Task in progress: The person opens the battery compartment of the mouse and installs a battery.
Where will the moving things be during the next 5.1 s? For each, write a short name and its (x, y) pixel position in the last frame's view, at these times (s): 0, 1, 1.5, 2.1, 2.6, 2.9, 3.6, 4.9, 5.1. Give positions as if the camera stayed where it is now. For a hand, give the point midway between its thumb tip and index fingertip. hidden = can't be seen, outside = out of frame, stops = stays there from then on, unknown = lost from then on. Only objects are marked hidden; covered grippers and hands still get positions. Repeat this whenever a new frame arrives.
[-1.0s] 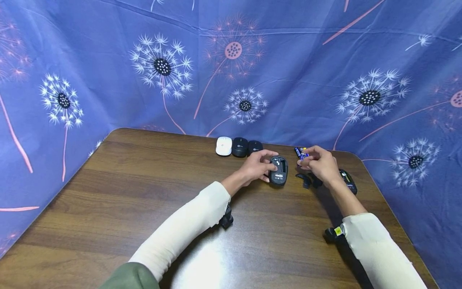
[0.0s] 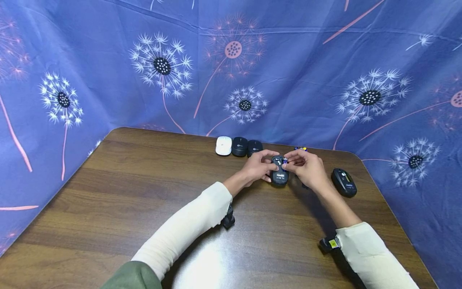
black wireless mouse: (279, 172) (280, 172) (282, 173) (276, 179) (263, 178) (255, 179) (233, 179) (225, 180) (224, 176)
blue AA battery: (285, 163) (285, 168) (287, 168) (283, 174) (269, 172) (260, 173) (237, 173) (231, 173) hidden
left hand: (285, 163) (286, 162) (288, 164) (283, 170) (269, 169) (260, 170) (236, 171) (234, 161) (240, 157)
right hand: (289, 161) (289, 159) (292, 160) (289, 170) (276, 172) (267, 173) (243, 174) (247, 168) (254, 163)

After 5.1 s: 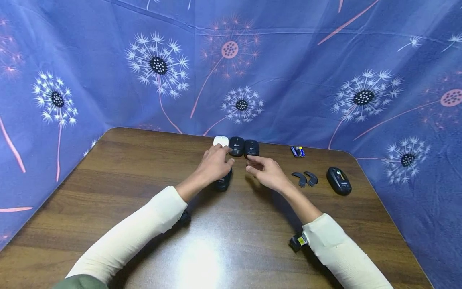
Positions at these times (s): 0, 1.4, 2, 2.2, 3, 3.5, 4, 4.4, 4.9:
black wireless mouse: (252, 149) (257, 149) (262, 155) (263, 156) (264, 159) stops
left hand: (237, 156) (262, 161) (267, 168) (268, 170) (265, 171) (266, 171) (265, 164) (269, 159) (268, 157)
right hand: (251, 162) (264, 161) (271, 163) (271, 163) (273, 163) (275, 166) (275, 163) (276, 158) (276, 156)

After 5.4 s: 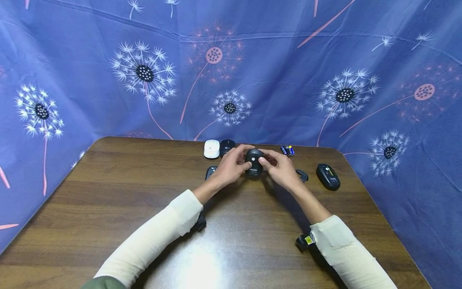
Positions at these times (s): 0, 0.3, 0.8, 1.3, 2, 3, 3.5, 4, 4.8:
black wireless mouse: (254, 164) (253, 164) (253, 167) (253, 169) (253, 171) (252, 175) stops
black battery cover: (255, 156) (255, 155) (254, 158) (256, 157) (256, 157) (272, 158) (287, 164) (299, 174) (308, 189)
left hand: (258, 156) (257, 156) (257, 158) (257, 160) (256, 161) (256, 166) stops
right hand: (263, 155) (262, 154) (260, 158) (261, 159) (261, 159) (277, 159) (293, 166) (306, 176) (316, 190)

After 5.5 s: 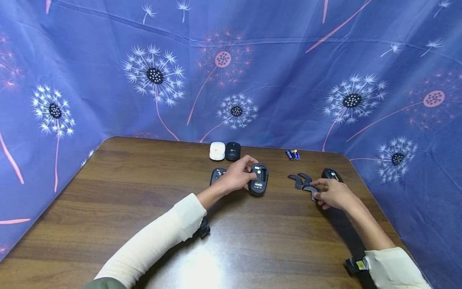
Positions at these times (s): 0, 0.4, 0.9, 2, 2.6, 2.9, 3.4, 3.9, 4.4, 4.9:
blue and yellow AA battery: (297, 154) (297, 154) (297, 154) (297, 154) (298, 155) (298, 154) (299, 155) (302, 155) (305, 157) (292, 164)
right hand: (319, 191) (320, 190) (315, 175) (307, 157) (304, 154) (301, 152) (304, 154) (308, 156) (310, 156) (294, 163)

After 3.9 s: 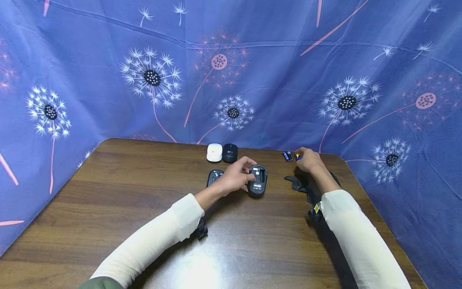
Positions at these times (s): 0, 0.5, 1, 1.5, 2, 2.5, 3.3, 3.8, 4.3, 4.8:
blue and yellow AA battery: (298, 157) (301, 158) (288, 165) (276, 169) (266, 173) (262, 175) (262, 176) (262, 177) (258, 179) (262, 182)
right hand: (305, 158) (306, 157) (291, 164) (279, 166) (270, 168) (266, 173) (264, 165) (263, 168) (262, 172) (265, 179)

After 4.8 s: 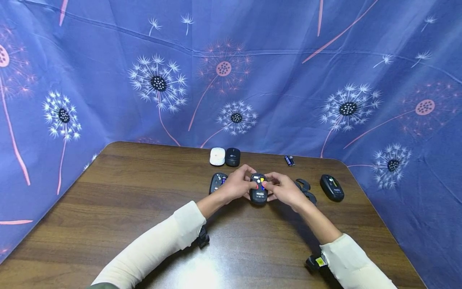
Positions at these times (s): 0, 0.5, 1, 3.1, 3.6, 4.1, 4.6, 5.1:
black wireless mouse: (258, 189) (274, 199) (290, 209) hidden hidden (350, 218) stops
blue and yellow AA battery: (263, 185) (278, 194) (295, 203) hidden hidden (352, 212) stops
left hand: (262, 181) (278, 192) (294, 202) unknown
right hand: (267, 182) (284, 194) (302, 203) unknown

